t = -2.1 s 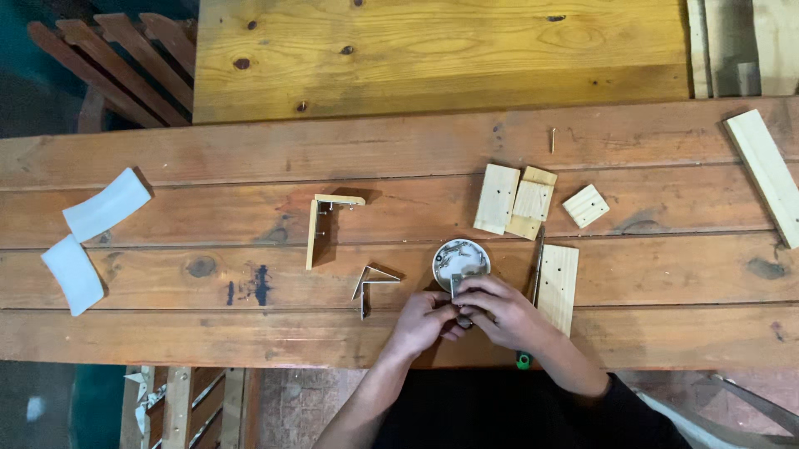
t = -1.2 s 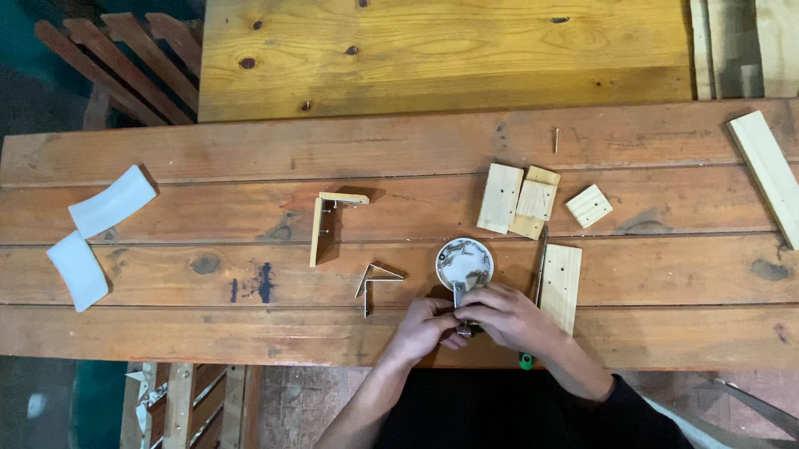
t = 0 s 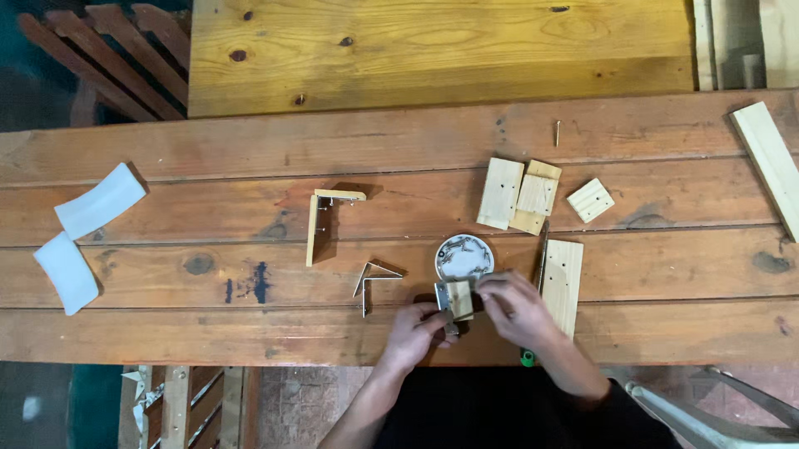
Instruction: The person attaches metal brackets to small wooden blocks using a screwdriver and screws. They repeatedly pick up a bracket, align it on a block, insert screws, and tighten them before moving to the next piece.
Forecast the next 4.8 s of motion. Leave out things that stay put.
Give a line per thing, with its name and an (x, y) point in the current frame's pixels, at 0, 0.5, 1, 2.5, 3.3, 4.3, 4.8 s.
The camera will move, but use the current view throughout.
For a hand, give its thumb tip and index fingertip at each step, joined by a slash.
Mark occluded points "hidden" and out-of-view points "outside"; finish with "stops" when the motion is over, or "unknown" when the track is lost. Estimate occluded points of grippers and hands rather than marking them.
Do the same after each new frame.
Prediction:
screwdriver with black and green handle: (539, 289) (539, 289) (539, 289) (509, 307) (522, 356) (528, 373) (527, 378)
metal L-bracket: (446, 309) (462, 326) (457, 323) (447, 326) (456, 329) (466, 331) (467, 327)
small wooden block with two holes: (459, 299) (478, 318) (470, 312) (452, 307) (467, 319) (478, 322) (479, 319)
left hand: (452, 314)/(457, 318) (463, 328)/(467, 333) (459, 328)/(462, 333) (449, 322)/(450, 308) (456, 324)/(457, 302) (466, 322)/(470, 314) (471, 319)/(471, 317)
right hand: (484, 294)/(478, 290) (510, 330)/(512, 322) (480, 301)/(485, 295) (501, 317)/(489, 308) (533, 365)/(523, 344) (517, 381)/(516, 360) (504, 383)/(508, 359)

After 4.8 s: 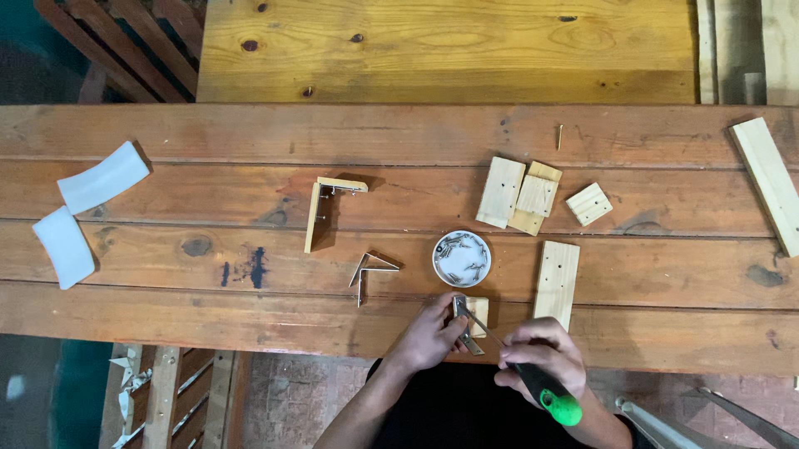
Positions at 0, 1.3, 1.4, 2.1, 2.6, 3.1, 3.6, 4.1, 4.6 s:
screwdriver with black and green handle: (522, 364) (508, 361) (512, 356) (493, 360) (497, 359) (499, 364) (515, 364) (527, 352) (526, 354)
right hand: (497, 377)/(503, 353) (495, 383)/(497, 357) (502, 375)/(491, 346) (476, 381)/(497, 350) (477, 376)/(501, 348) (482, 386)/(493, 350) (499, 386)/(496, 357) (505, 363)/(497, 352) (511, 382)/(532, 339)

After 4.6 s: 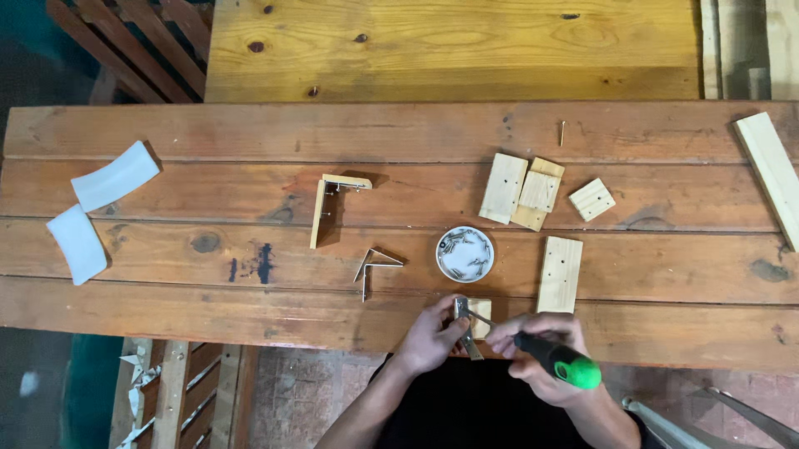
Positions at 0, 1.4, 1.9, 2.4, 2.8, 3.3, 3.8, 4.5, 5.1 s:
screwdriver with black and green handle: (527, 343) (512, 315) (508, 309) (487, 279) (498, 217) stops
metal L-bracket: (464, 327) (457, 320) (453, 320) (451, 314) stops
small wooden block with two holes: (479, 317) (471, 311) (466, 312) (465, 306) (467, 318) (471, 315) stops
left hand: (467, 318)/(471, 311) (459, 313)/(462, 307) (459, 311)/(460, 308) (456, 305)/(463, 294) (457, 307)/(464, 302) (459, 305)/(467, 296) (459, 307)/(470, 294) (462, 301)/(471, 296) (459, 308)/(463, 313)
right hand: (513, 372)/(534, 330) (502, 355)/(522, 335) (534, 332)/(501, 328) (489, 307)/(482, 294) (450, 301)/(454, 290) (454, 299)/(457, 283) (456, 304)/(458, 285) (460, 294)/(451, 287) (461, 292)/(450, 291)

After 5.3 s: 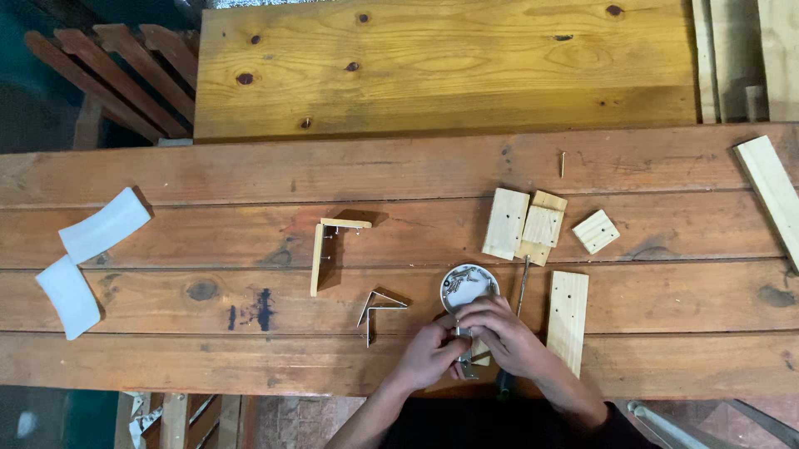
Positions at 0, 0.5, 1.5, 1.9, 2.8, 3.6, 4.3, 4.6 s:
metal L-bracket: (462, 347) (465, 349) (463, 342) (413, 342) (376, 307) stops
small wooden block with two holes: (481, 354) hidden hidden (470, 339) (470, 339) (481, 334) (555, 330) (583, 325)
left hand: (469, 341)/(472, 345) (463, 344)/(457, 346) (458, 343)/(449, 318) (414, 350)/(411, 342) (380, 316)/(372, 325) (461, 362)/(453, 330) (536, 350)/(526, 313) (573, 345)/(558, 310)
right hand: (472, 328)/(459, 326) (476, 321)/(472, 307) (483, 339)/(482, 331) (444, 338)/(443, 332) (392, 312)/(396, 303) (494, 338)/(503, 327) (558, 347)/(569, 319) (580, 342)/(591, 313)

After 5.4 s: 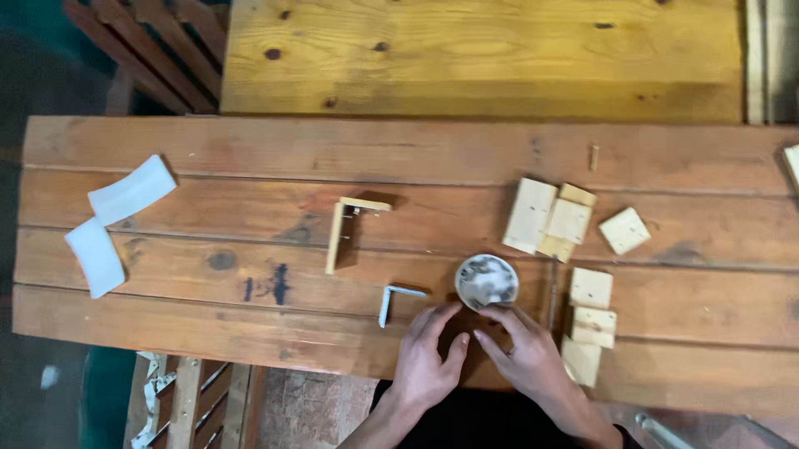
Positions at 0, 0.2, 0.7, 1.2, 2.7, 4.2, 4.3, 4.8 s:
screwdriver with black and green handle: (551, 312) (551, 312) (551, 312) (551, 312) (495, 327) (510, 396) stops
L-shaped assembly of two wooden blocks and a bracket: (346, 221) (346, 221) (355, 265) (371, 274) (439, 331) (450, 321) stops
left hand: (463, 336)/(459, 307) (408, 320)/(407, 293) (358, 283)/(340, 253) (365, 288)/(362, 257) (447, 340)/(442, 308) (455, 333)/(449, 303) stops
right hand: (479, 334)/(480, 312) (432, 313)/(434, 293) (375, 273)/(376, 241) (388, 283)/(391, 257) (492, 368)/(472, 347) (495, 415)/(498, 390) (499, 407)/(503, 381) (504, 406)/(500, 387)

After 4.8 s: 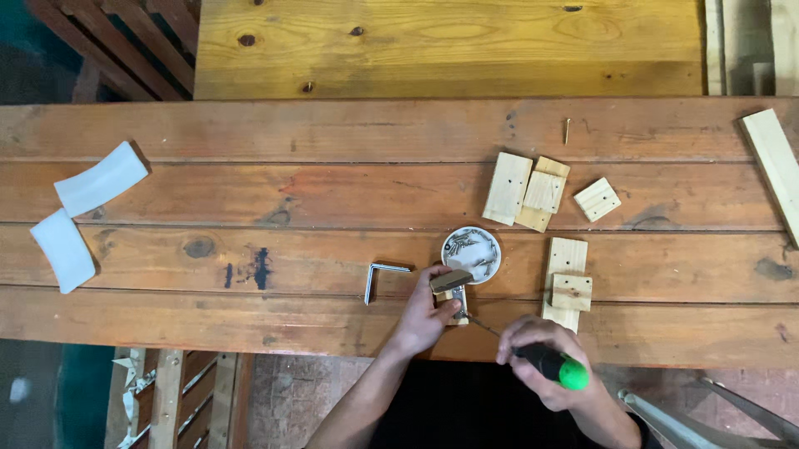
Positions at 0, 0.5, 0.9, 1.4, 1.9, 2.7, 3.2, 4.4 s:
screwdriver with black and green handle: (524, 349) (512, 364) (510, 355) (525, 356) (526, 357) (512, 296) (516, 283) (516, 283)
L-shaped assembly of two wooden blocks and a bracket: (451, 292) (451, 291) (448, 290) (447, 290) (449, 289) (447, 284) (454, 282) (446, 272)
right hand: (516, 362)/(512, 343) (496, 384)/(492, 357) (498, 368)/(506, 345) (511, 363)/(504, 344) (503, 387)/(510, 345) (511, 323)/(489, 309) (462, 317)/(467, 307) (463, 307)/(459, 297)

